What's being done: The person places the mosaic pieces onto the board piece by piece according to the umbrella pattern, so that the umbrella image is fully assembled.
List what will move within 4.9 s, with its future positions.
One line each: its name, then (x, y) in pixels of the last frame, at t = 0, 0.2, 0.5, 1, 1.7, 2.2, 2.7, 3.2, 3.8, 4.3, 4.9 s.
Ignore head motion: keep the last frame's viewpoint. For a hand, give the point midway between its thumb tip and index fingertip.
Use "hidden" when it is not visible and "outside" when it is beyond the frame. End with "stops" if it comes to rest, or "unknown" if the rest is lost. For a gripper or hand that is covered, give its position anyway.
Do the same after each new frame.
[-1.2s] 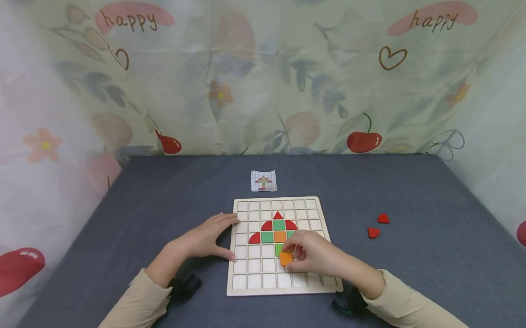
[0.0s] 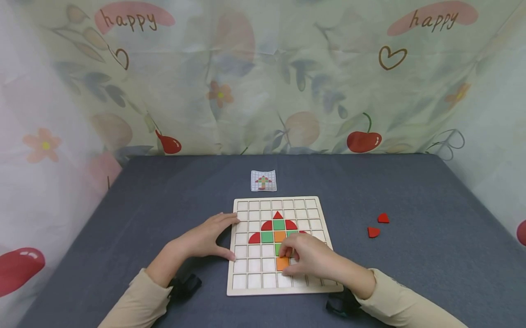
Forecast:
red quarter-circle tile: (373, 232) (373, 232) (373, 232) (373, 231) (372, 230) (363, 219) (344, 217) (327, 226) (312, 234) (303, 242) (294, 254)
right hand: (281, 262) (282, 260) (297, 240) (338, 220) (364, 230) (353, 220) (335, 218) (322, 226) (309, 234) (298, 242) (289, 252)

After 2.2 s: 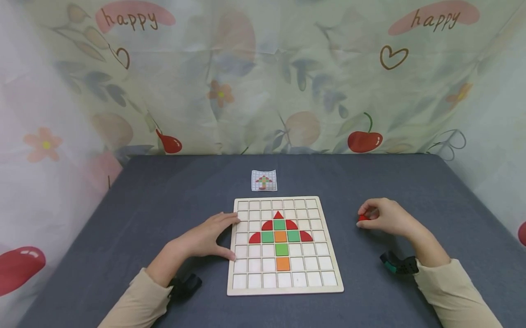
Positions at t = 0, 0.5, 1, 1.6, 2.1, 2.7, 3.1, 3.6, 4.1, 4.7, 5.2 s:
red quarter-circle tile: (363, 219) (345, 217) (328, 226) (313, 234) (303, 242) (295, 254) (289, 264) (285, 274) (284, 279) stops
right hand: (354, 220) (336, 218) (323, 226) (309, 234) (299, 242) (289, 252) (283, 263) (280, 274) (279, 278) (281, 272) (315, 227)

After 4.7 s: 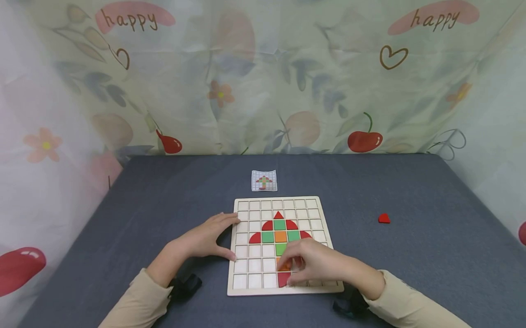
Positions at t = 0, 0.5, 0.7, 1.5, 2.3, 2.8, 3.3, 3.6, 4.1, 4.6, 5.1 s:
red quarter-circle tile: (384, 219) (384, 219) (384, 218) (383, 217) (357, 211) (330, 216) (307, 225) (295, 234) (280, 251) (273, 266) (272, 278)
right hand: (282, 272) (315, 227) (336, 213) (376, 216) (352, 210) (325, 212) (305, 222) (293, 230) (277, 244) (270, 259) (269, 269)

